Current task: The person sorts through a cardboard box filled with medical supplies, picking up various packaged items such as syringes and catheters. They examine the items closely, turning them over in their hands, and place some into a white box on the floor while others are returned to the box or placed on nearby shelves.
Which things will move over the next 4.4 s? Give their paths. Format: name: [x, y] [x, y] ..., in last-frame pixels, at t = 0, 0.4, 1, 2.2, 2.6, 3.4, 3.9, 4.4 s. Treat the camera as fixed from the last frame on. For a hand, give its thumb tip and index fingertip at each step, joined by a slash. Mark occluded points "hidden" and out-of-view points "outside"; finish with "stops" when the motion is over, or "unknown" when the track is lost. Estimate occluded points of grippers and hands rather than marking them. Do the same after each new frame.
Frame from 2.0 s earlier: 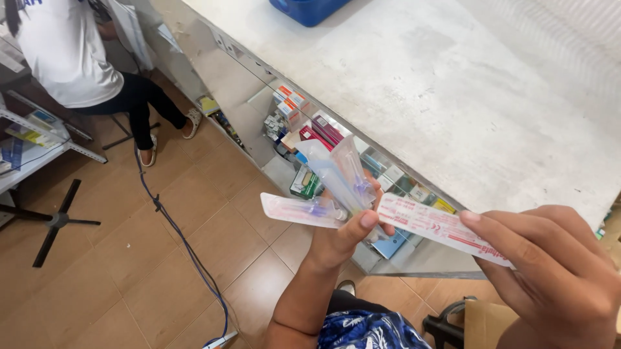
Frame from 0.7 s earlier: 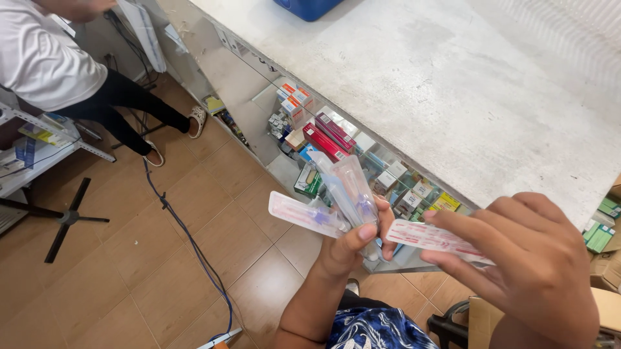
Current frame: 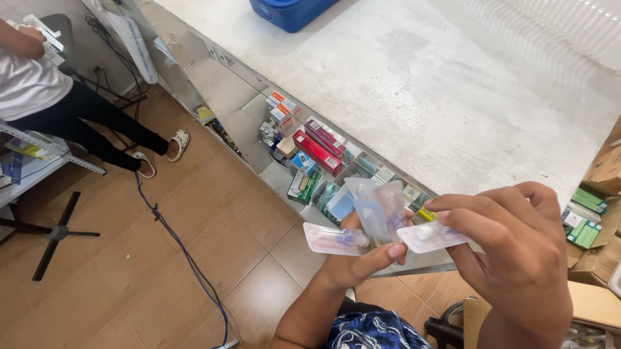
single red-printed IV cannula packet: [441, 234] [456, 268] [451, 277] [449, 283] [442, 278] [453, 234] [440, 211] [421, 211]
bunch of IV cannula packets: [367, 221] [376, 228] [383, 239] [362, 222] [333, 212] [328, 230] [331, 233] [356, 243]
left hand: [398, 248]/[404, 218] [398, 254]/[410, 222] [414, 250]/[416, 220] [393, 240]/[391, 220] [351, 230]/[361, 192] [366, 240]/[356, 207] [366, 239]/[353, 209] [393, 247]/[383, 218]
right hand: [439, 226]/[450, 206] [414, 250]/[441, 215] [421, 250]/[443, 224] [424, 259]/[446, 225] [417, 263]/[451, 235] [458, 232]/[456, 202] [462, 216]/[479, 201] [450, 216]/[467, 202]

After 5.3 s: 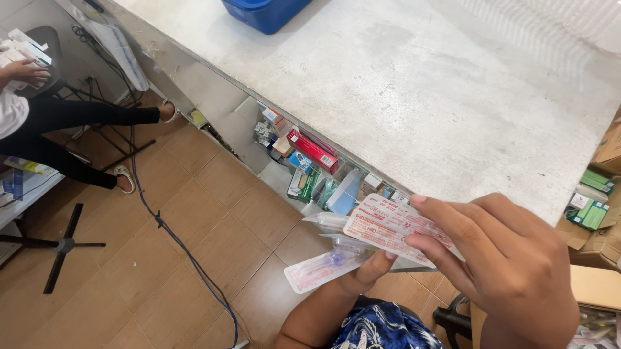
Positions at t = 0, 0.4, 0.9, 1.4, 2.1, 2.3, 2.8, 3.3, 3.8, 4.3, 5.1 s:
single red-printed IV cannula packet: [408, 219] [425, 245] [428, 216] [411, 225] [407, 228] [406, 229] [405, 234] [409, 237] [409, 237] [400, 236] [396, 235]
bunch of IV cannula packets: [347, 244] [362, 254] [317, 230] [341, 243] [342, 250] [341, 252] [339, 257] [340, 259] [340, 260] [334, 259] [330, 261]
left hand: [393, 250]/[398, 219] [409, 262]/[406, 229] [354, 236]/[348, 207] [385, 251]/[396, 224] [391, 264]/[405, 225] [392, 263]/[397, 214] [386, 268]/[392, 220] [392, 269]/[405, 223] [388, 273]/[403, 226] [383, 268]/[394, 216] [380, 271]/[390, 218]
right hand: [411, 241]/[426, 194] [413, 249]/[425, 215] [428, 226]/[459, 211] [421, 235]/[442, 223] [427, 238]/[439, 225] [425, 246]/[440, 228] [424, 252]/[437, 228] [422, 259]/[439, 232] [419, 259]/[440, 232] [414, 256]/[432, 227] [409, 256]/[427, 228]

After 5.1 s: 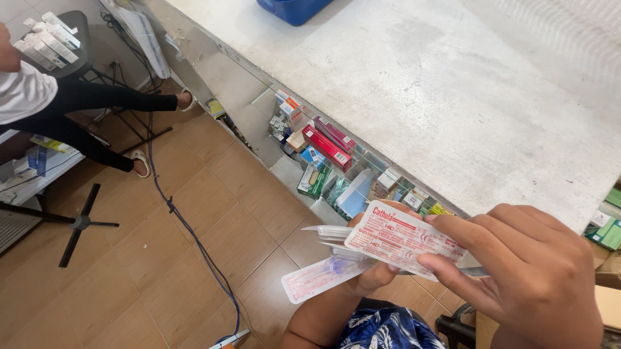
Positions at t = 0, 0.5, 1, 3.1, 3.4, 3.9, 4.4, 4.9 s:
single red-printed IV cannula packet: [415, 231] [426, 234] [425, 233] [429, 235] [423, 234] [419, 231] [417, 228] [434, 203]
bunch of IV cannula packets: [346, 253] [356, 256] [354, 256] [356, 255] [353, 254] [349, 252] [353, 254] [368, 231]
left hand: [397, 265]/[409, 214] [405, 267]/[415, 227] [402, 265]/[412, 226] [402, 266]/[408, 226] [401, 265]/[403, 229] [401, 262]/[399, 223] [404, 261]/[395, 221] [416, 238]/[410, 206]
right hand: [428, 252]/[449, 225] [441, 267]/[449, 220] [440, 267]/[449, 219] [445, 279]/[455, 227] [437, 279]/[448, 223] [428, 279]/[446, 221] [426, 269]/[450, 219] [442, 239]/[465, 194]

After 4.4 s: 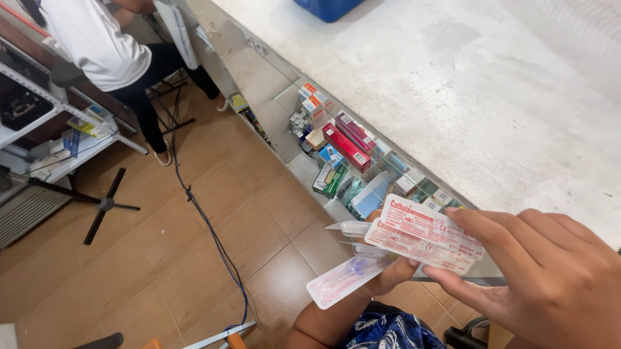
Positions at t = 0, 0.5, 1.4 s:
single red-printed IV cannula packet: [434, 226] [452, 201] outside
bunch of IV cannula packets: [367, 251] [383, 229] [533, 185]
left hand: [419, 259]/[410, 219] [432, 236]/[426, 205] [598, 204]/[585, 162]
right hand: [442, 267]/[468, 217] [459, 237]/[484, 193] outside

